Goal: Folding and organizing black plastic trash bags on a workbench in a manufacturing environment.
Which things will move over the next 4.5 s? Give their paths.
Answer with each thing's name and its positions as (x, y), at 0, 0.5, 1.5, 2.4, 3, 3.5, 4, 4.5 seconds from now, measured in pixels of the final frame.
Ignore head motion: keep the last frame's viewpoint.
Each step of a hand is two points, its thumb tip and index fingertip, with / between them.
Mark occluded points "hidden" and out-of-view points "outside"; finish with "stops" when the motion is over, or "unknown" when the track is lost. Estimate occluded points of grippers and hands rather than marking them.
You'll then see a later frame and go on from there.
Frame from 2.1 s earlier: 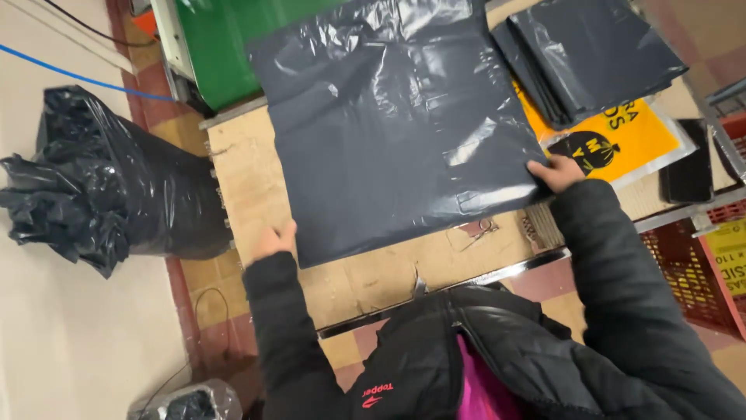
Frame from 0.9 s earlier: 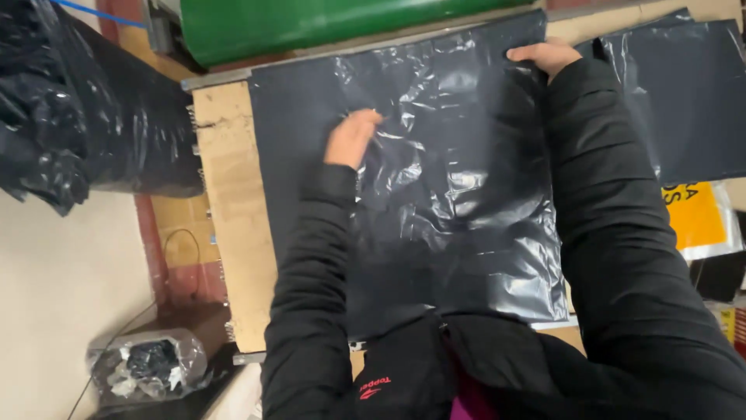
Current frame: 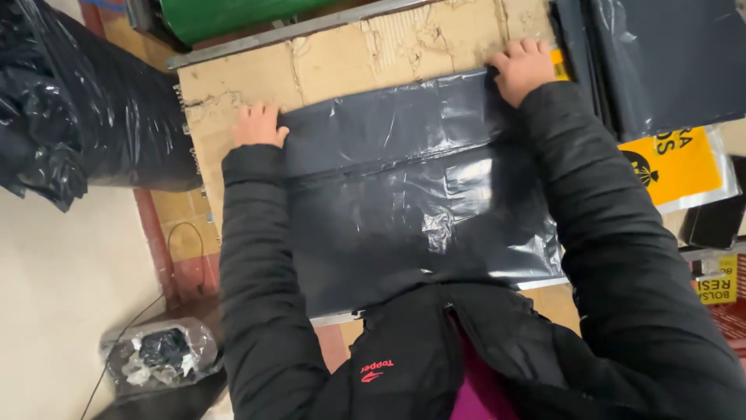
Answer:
bundle of black trash bags: (414, 187) (409, 197) (425, 212) (479, 207) (512, 260) (556, 267) (531, 238) (633, 170)
yellow printed packaging sleeve: (670, 163) (670, 163) (670, 163) (670, 163) (666, 165) (692, 169) (645, 237) (362, 130)
left hand: (285, 130)/(274, 109) (289, 251)/(289, 246) (353, 292)/(347, 288) (446, 173)/(421, 151) (665, 234)/(668, 222) (674, 188)/(668, 185) (548, 336)/(548, 330) (389, 225)/(385, 223)
right hand: (499, 73)/(491, 58) (545, 206)/(542, 201) (379, 294)/(373, 264) (516, 262)/(527, 251) (537, 263)/(530, 251) (591, 283)/(583, 268) (583, 208)/(575, 190) (649, 228)/(669, 197)

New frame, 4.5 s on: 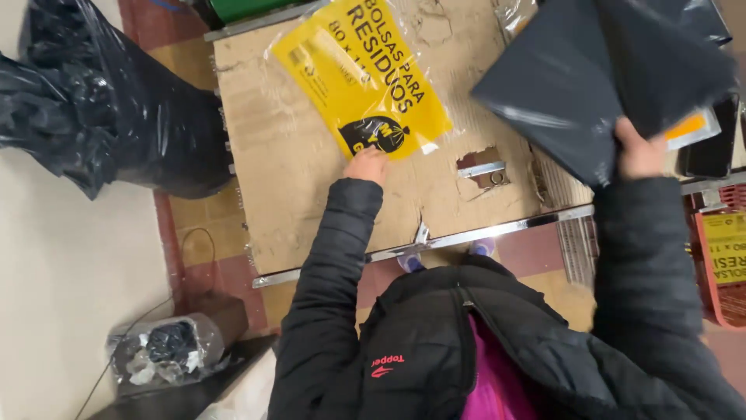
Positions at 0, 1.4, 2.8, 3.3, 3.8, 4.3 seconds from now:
bundle of black trash bags: (600, 76) (394, 202) hidden hidden hidden hidden
yellow printed packaging sleeve: (361, 76) (340, 93) outside outside stops
folded bundle of black trash bags: (703, 18) (703, 18) (703, 18) (703, 18) outside (687, 117)
yellow printed packaging sleeve: (688, 126) (688, 126) (688, 126) (688, 126) (688, 126) (572, 98)
left hand: (387, 164)/(384, 164) (324, 189)/(322, 167) (578, 167)/(585, 162) (583, 97)/(575, 95) (611, 45)/(590, 56) (607, 170)/(610, 149)
right hand: (621, 125)/(636, 99) (425, 131)/(429, 129) outside (677, 122)/(675, 116) (627, 95)/(603, 93) (714, 157)/(739, 159)

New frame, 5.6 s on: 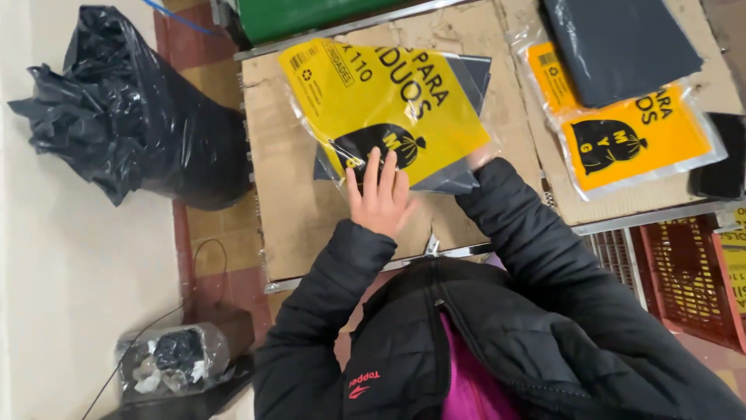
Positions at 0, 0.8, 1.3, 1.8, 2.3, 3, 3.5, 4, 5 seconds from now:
folded bundle of black trash bags: (449, 163) (508, 95) (479, 234) (444, 193) (403, 206) (363, 222) (389, 241) hidden hidden
yellow printed packaging sleeve: (385, 111) (360, 82) (358, 118) (340, 121) (306, 139) (307, 133) (347, 174) (434, 265) outside
bundle of black trash bags: hidden (462, 102) (462, 102) (462, 102) (462, 102) (462, 102) (462, 102) (462, 102) (457, 84)
left hand: (411, 196)/(399, 172) (369, 156)/(368, 153) (385, 174)/(384, 164) (343, 196)/(335, 177) (312, 213)/(307, 213) (304, 220)/(299, 213) (334, 274)/(335, 254) (526, 359)/(573, 365) (447, 238)/(447, 233)
right hand: (454, 128)/(455, 107) (535, 121)/(537, 114) (529, 237)/(524, 225) (484, 205)/(467, 209) (446, 209)/(439, 208) (394, 171)/(393, 170) (425, 209)/(429, 207) (528, 281)/(524, 253) (557, 70)/(570, 51)

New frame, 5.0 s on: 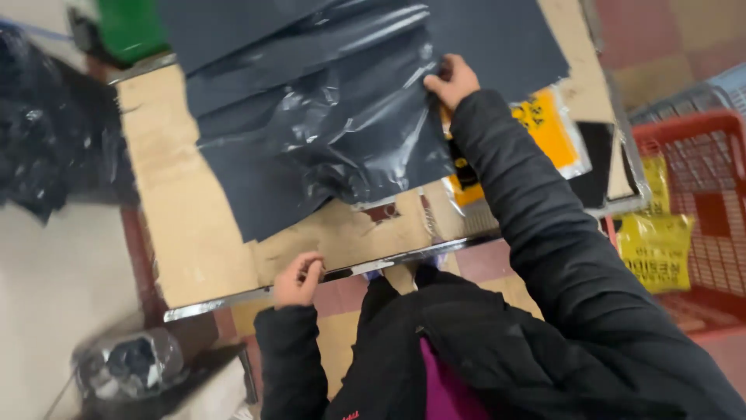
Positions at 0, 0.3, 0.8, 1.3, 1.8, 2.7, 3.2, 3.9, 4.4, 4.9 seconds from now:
bundle of black trash bags: (315, 105) (305, 120) (298, 202) (282, 254) (281, 124) (270, 141) (289, 143) (301, 174) (263, 178) (281, 199)
left hand: (317, 264)/(320, 257) (318, 281)/(323, 276) (363, 246)/(366, 228) (185, 371)/(199, 340) (156, 154)/(163, 156) (291, 168)/(270, 138) (241, 96)/(237, 86) (181, 136)/(160, 118) (153, 194)/(147, 188) (295, 202)/(284, 172)
right hand: (427, 78)/(443, 56) (401, 113)/(402, 100) (441, 213)/(425, 174) (492, 319)/(481, 302) (443, 90)/(448, 109) (326, 179)/(311, 151) (370, 28)/(387, 22) (400, 60)/(380, 54) (396, 99)/(384, 97) (280, 204)/(276, 170)

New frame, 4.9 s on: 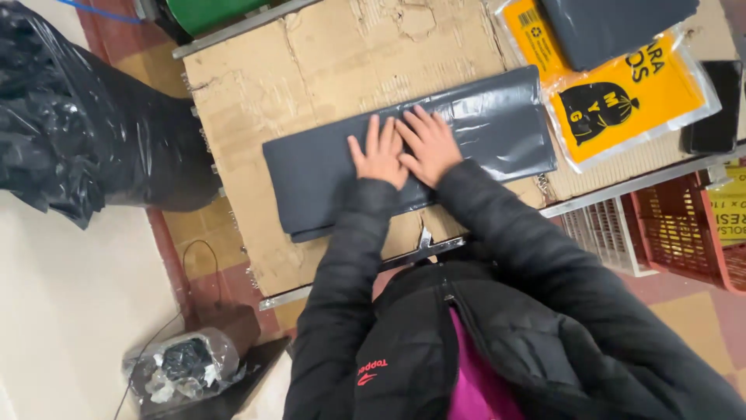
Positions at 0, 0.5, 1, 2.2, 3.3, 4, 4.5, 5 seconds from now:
bundle of black trash bags: (408, 152) (426, 160) (465, 152) (535, 211) (560, 209) (392, 116) (479, 64) (546, 195)
yellow printed packaging sleeve: (618, 93) (618, 93) (618, 93) (634, 85) (722, 71) (524, 198) (373, 111) (369, 113)
left hand: (406, 159)/(396, 126) (357, 237)/(353, 234) (380, 148)/(391, 158) (603, 136)/(602, 121) (665, 80)/(660, 78) (428, 242)/(433, 242) (331, 187)/(328, 182) (382, 168)/(367, 160)
right hand: (401, 159)/(399, 121) (398, 243)/(384, 202) (485, 199)/(470, 200) (555, 219)/(546, 208) (599, 226)/(592, 215) (511, 140)/(507, 113) (464, 95)/(459, 78) (601, 222)/(600, 199)

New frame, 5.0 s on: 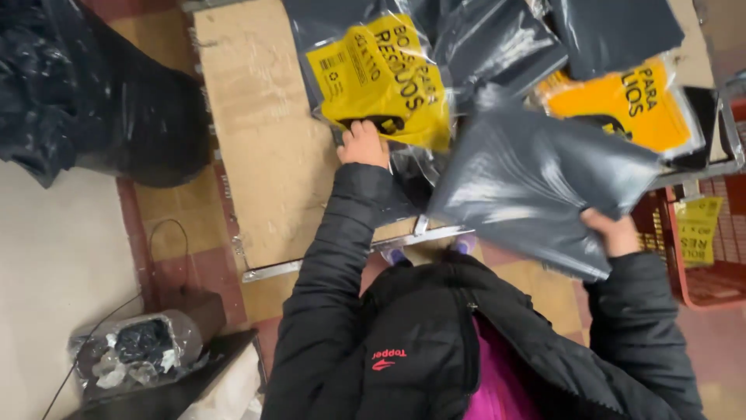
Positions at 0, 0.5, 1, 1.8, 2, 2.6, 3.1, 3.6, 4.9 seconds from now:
bundle of black trash bags: (536, 187) (417, 234) (406, 169) (371, 234) hidden hidden hidden hidden hidden
yellow printed packaging sleeve: (379, 84) (301, 129) (275, 125) (307, 147) (355, 186) (549, 232) outside (720, 229) (720, 229)
bundle of black trash bags: (466, 52) (466, 52) (466, 52) (466, 52) (466, 52) (466, 52) (466, 52) (441, 72) (419, 155)
left hand: (383, 144)/(369, 134) (314, 189)/(311, 182) (306, 208)/(293, 200) (316, 256)/(310, 259) (349, 294)/(342, 296) (567, 255)/(573, 255) (469, 164)/(464, 166) (384, 238)/(383, 243) (280, 276)/(287, 265)
right hand: (586, 214)/(585, 194) (461, 231)/(450, 216) (442, 185)/(438, 176) (393, 178)/(399, 176) (442, 230)/(446, 228) (733, 295)/(728, 267) (737, 216)/(738, 214) (545, 46)/(536, 48) (601, 232)/(598, 234)

